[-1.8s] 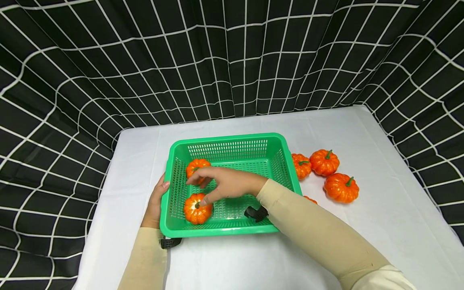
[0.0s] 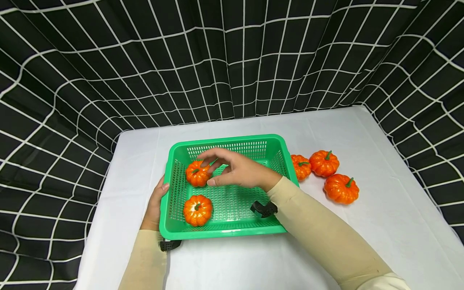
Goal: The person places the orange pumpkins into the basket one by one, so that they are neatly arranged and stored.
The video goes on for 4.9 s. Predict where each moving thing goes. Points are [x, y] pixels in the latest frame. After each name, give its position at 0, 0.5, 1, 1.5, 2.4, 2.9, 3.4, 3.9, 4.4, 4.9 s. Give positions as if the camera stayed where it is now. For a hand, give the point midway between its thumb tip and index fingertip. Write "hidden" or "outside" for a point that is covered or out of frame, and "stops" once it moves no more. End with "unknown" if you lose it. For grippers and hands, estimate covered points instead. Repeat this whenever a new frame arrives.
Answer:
right hand: [208, 171] [215, 163] [225, 158] [239, 153] [256, 148] [273, 146] [289, 144] [304, 145] [321, 143] [339, 147]

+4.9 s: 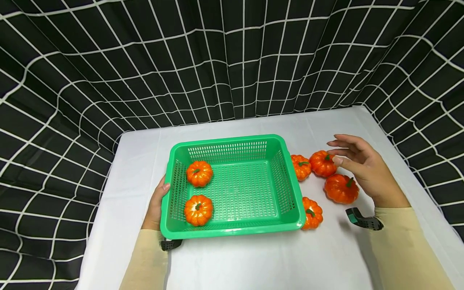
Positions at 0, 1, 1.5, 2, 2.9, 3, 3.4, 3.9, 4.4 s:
small orange pumpkin with green stem: [341, 189] [341, 189] [341, 189] [342, 191] [350, 183] [350, 183] [349, 180] [343, 174] [329, 170]
right hand: [339, 147] [354, 168] [348, 181] [345, 185] [353, 178] [353, 177] [352, 175] [347, 170] [336, 167]

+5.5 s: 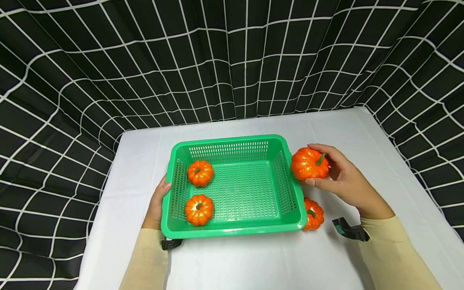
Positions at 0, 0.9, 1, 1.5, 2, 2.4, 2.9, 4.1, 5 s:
small orange pumpkin with green stem: [310, 165] [284, 163] [282, 163] [272, 161] [259, 159] [247, 156] [231, 154] [222, 162] [225, 167]
right hand: [313, 164] [287, 162] [285, 163] [275, 160] [262, 159] [248, 155] [231, 154] [221, 162] [225, 167]

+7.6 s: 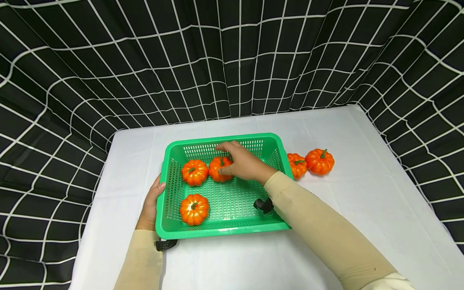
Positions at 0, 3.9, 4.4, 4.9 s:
right hand: [221, 159] [299, 127] [320, 126] [331, 129]

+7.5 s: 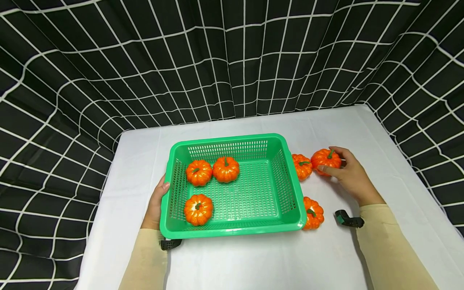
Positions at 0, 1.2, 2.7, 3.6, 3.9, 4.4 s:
small orange pumpkin with green stem: [326, 162] [332, 152] [317, 149] [296, 151] [289, 154] [277, 161]
right hand: [329, 156] [337, 147] [321, 143] [299, 148] [292, 152] [280, 160]

